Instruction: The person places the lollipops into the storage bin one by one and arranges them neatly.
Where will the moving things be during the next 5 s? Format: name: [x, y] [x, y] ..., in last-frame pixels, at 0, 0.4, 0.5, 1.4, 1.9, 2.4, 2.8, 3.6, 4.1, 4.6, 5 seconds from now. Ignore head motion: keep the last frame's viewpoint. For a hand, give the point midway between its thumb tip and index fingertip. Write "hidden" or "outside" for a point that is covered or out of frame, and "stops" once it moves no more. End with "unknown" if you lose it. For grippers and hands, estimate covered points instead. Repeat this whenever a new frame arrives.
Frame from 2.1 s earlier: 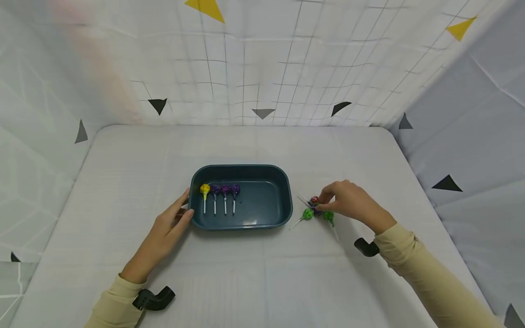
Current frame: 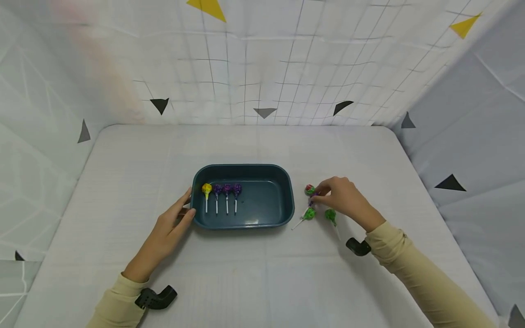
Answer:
purple lollipop: [312, 201] [313, 199] [313, 198] [306, 188] [294, 186] [279, 187] [269, 188] [254, 192] [249, 194] stops
right hand: [319, 199] [319, 194] [319, 193] [311, 186] [298, 184] [282, 185] [274, 186] [258, 187] [253, 189] stops

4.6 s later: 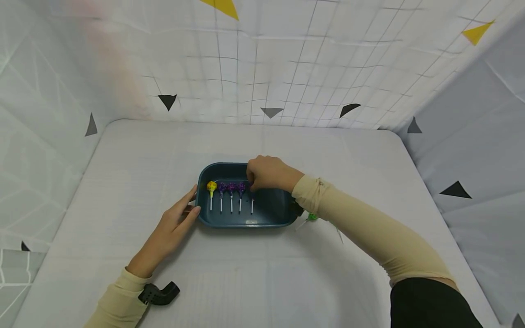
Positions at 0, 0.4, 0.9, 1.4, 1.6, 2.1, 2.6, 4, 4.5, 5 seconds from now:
right hand: [256, 188] [256, 188] [255, 188] [255, 188] [255, 188] [255, 188] [265, 184] [322, 205] [319, 215] [316, 215]

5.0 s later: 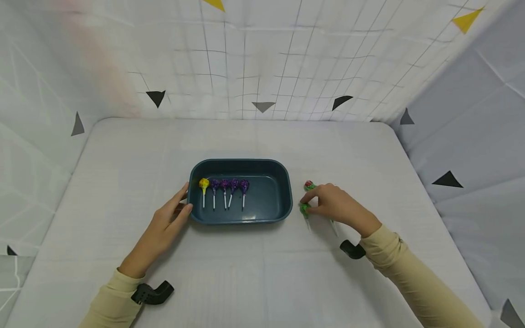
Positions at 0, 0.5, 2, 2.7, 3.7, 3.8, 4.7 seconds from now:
green lollipop: [304, 211] [306, 212] [308, 195] [293, 181] [268, 184] [266, 184] [255, 188]
right hand: [309, 210] [309, 211] [312, 193] [298, 180] [273, 181] [272, 182] [259, 185]

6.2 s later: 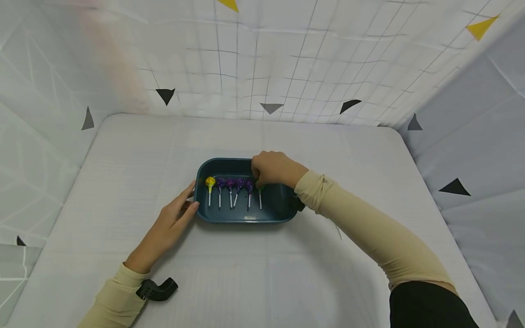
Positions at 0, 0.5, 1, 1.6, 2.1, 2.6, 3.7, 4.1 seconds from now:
green lollipop: [336, 220] [336, 220] [336, 220] [336, 220] [336, 220] [335, 217] [328, 219] [324, 213]
right hand: [263, 186] [265, 184] [282, 179] [316, 189] [332, 205] [338, 216] [332, 216] [327, 211]

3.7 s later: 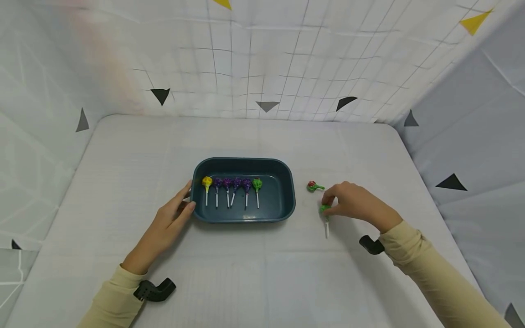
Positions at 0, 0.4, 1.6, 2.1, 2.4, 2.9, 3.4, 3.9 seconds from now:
green lollipop: [325, 215] [321, 209] [303, 182] [289, 179] [283, 180] [275, 183] [272, 184] [268, 185]
right hand: [329, 213] [325, 208] [308, 182] [293, 176] [287, 180] [280, 182] [275, 183] [272, 182]

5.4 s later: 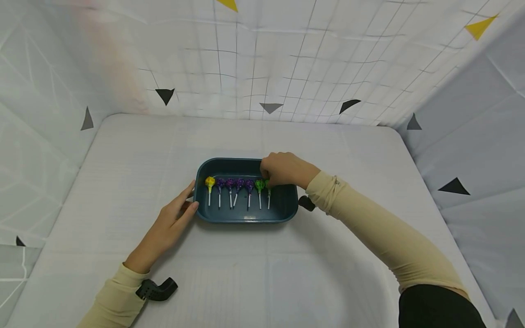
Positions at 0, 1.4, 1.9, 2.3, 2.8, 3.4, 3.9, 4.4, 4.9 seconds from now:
red and green lollipop: [317, 189] [317, 189] [317, 189] [318, 188] [319, 192] [319, 194] [319, 193] [316, 187] [309, 182]
right hand: [273, 185] [301, 178] [318, 188] [322, 190] [324, 192] [324, 193] [324, 190] [320, 185] [313, 179]

